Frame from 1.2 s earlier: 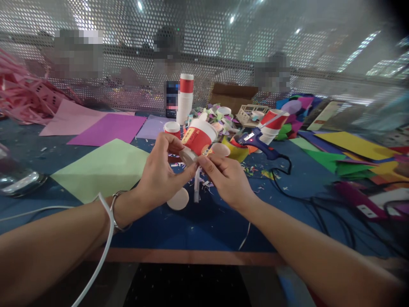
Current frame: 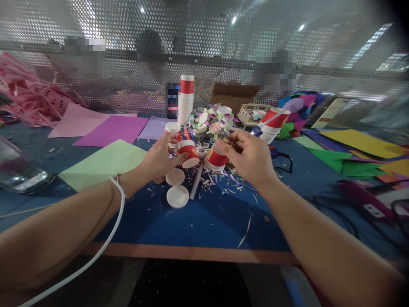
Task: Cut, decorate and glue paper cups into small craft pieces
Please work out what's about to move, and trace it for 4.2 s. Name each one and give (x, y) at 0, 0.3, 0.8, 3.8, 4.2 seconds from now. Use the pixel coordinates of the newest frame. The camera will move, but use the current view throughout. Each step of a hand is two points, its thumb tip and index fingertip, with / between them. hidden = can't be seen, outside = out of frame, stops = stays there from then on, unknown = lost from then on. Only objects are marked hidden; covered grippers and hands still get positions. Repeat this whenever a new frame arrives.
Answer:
red and white paper cup with base cut off: (187, 153) (190, 141) (200, 141) hidden (269, 127)
left hand: (185, 155)/(181, 138) (179, 149)/(180, 147) (184, 146)/(186, 146) (184, 152)/(183, 142) (174, 161)/(174, 162)
right hand: (217, 143)/(229, 150) (215, 147)/(218, 147) (214, 147)/(217, 143) unknown

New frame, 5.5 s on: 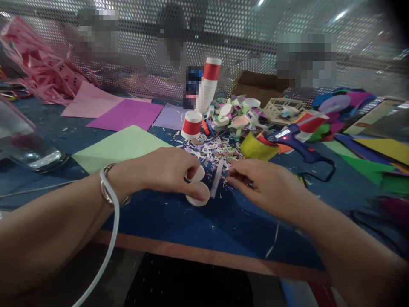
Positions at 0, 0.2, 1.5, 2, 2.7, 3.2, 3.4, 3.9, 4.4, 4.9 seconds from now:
white round paper cup base: (198, 194) (197, 193) (198, 164) (207, 155) (220, 162) (227, 166) (227, 163) (222, 162) (222, 171) (224, 171)
small metal snips: (238, 177) (254, 178) (241, 164) (242, 159) (240, 157) (241, 162) (244, 158) (243, 162) (240, 164) (242, 161)
left hand: (205, 194)/(187, 179) (203, 207)/(192, 182) (201, 169)/(201, 162) (208, 157)/(203, 153) (227, 163)/(215, 162) (237, 170)/(234, 173) (234, 171)/(229, 173) (239, 170)/(223, 153) (242, 174)/(219, 164) (243, 172)/(222, 162)
right hand: (229, 178)/(231, 182) (245, 182)/(254, 187) (240, 174)/(246, 172) (235, 163)/(232, 165) (243, 162)/(236, 170) (237, 170)/(235, 167) (240, 168)/(237, 166) (237, 170)/(237, 165) (237, 172)/(237, 171) (242, 169)/(241, 176)

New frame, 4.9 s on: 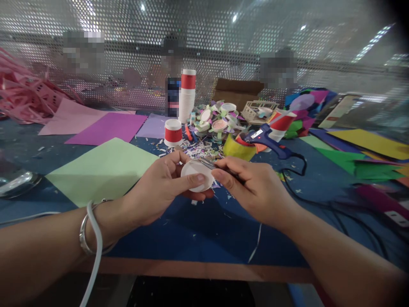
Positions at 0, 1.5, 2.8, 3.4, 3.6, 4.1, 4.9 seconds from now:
small metal snips: (213, 165) (215, 167) (216, 169) (216, 170) (216, 170) (219, 159) (222, 161)
left hand: (212, 176)/(194, 168) (208, 168)/(195, 168) (207, 174)/(203, 178) (207, 177)/(204, 180) (207, 180)/(204, 181) (206, 175)/(202, 175) (210, 191)/(205, 164)
right hand: (212, 173)/(215, 180) (215, 172)/(216, 178) (214, 176)/(224, 184) (213, 177)/(225, 185) (213, 177)/(225, 186) (211, 169)/(223, 175) (210, 175)/(215, 171)

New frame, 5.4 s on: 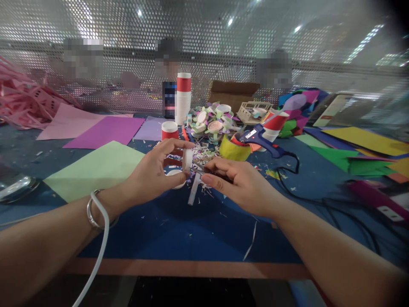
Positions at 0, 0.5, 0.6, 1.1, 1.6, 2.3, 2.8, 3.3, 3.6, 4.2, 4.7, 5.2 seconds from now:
white round paper cup base: (188, 160) (189, 160) (189, 160) (188, 160) (190, 164) (189, 165) (187, 164) (188, 188) (189, 190) (192, 193) (192, 188) (193, 177)
left hand: (189, 174)/(194, 148) (191, 174)/(198, 146) (190, 173)/(198, 147) (191, 172)/(193, 146) (193, 176)/(198, 153) (187, 178)/(199, 160) (190, 172)/(197, 157) (201, 192)/(196, 194) (201, 186)/(194, 193) (208, 194)/(197, 198) (206, 182)/(197, 192) (197, 180)/(198, 182)
right hand: (201, 178)/(205, 181) (202, 177)/(207, 185) (203, 178)/(207, 185) (203, 177)/(210, 187) (204, 172)/(218, 187) (205, 175)/(218, 190) (206, 173)/(220, 184) (197, 184)/(204, 181) (196, 186)/(202, 183) (201, 183)/(206, 184) (205, 173)/(207, 182) (202, 186)/(210, 185)

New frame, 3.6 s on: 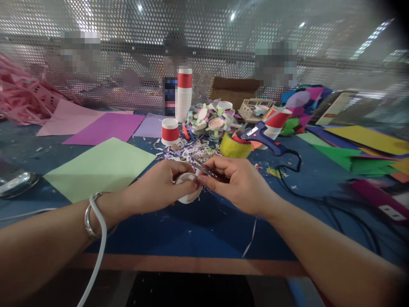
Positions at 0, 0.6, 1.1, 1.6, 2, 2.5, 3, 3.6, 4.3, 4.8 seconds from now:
white round paper cup base: (189, 187) (191, 190) (191, 185) (193, 173) (193, 174) (194, 175) (191, 177) (187, 172) (187, 175) (187, 177)
small metal snips: (208, 171) (211, 163) (207, 166) (207, 171) (205, 170) (206, 173) (216, 157) (207, 165) (203, 167) (204, 167)
left hand: (201, 183)/(194, 190) (207, 191)/(197, 195) (206, 178)/(197, 188) (197, 177)/(198, 179) (200, 178)/(197, 183) (201, 180)/(199, 185) (200, 177)/(196, 179) (198, 170)/(192, 173) (199, 171)/(192, 177) (199, 174)/(192, 180)
right hand: (196, 183)/(202, 180) (201, 179)/(206, 180) (205, 170)/(207, 179) (202, 183)/(210, 182) (203, 184)/(212, 182) (203, 183)/(214, 186) (208, 164)/(222, 174) (202, 170)/(213, 178) (202, 174)/(214, 182) (203, 174)/(215, 185)

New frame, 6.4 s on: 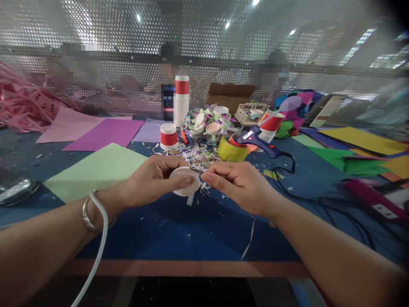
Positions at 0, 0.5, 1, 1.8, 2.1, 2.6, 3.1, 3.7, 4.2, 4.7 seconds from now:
white round paper cup base: (185, 181) (186, 181) (183, 177) (193, 183) (196, 177) (195, 185) (192, 190) (183, 162) (185, 165) (188, 161)
small metal snips: (201, 172) (202, 173) (213, 159) (209, 166) (215, 164) (214, 166) (213, 169) (198, 173) stops
left hand: (196, 178)/(186, 185) (196, 177)/(184, 183) (196, 174)/(190, 178) (196, 196)/(199, 192) (198, 178)/(192, 176) (194, 191)/(194, 178) (193, 214)/(188, 184) (188, 174)/(189, 151) (187, 175)/(195, 155) (194, 177)/(190, 151)
right hand: (201, 178)/(215, 191) (201, 181)/(214, 190) (207, 164)/(221, 177) (200, 175)/(204, 178) (202, 171)/(208, 173) (202, 180)/(207, 177) (201, 184)/(205, 178) (197, 180)/(206, 188) (196, 182)/(208, 192) (199, 181)/(210, 191)

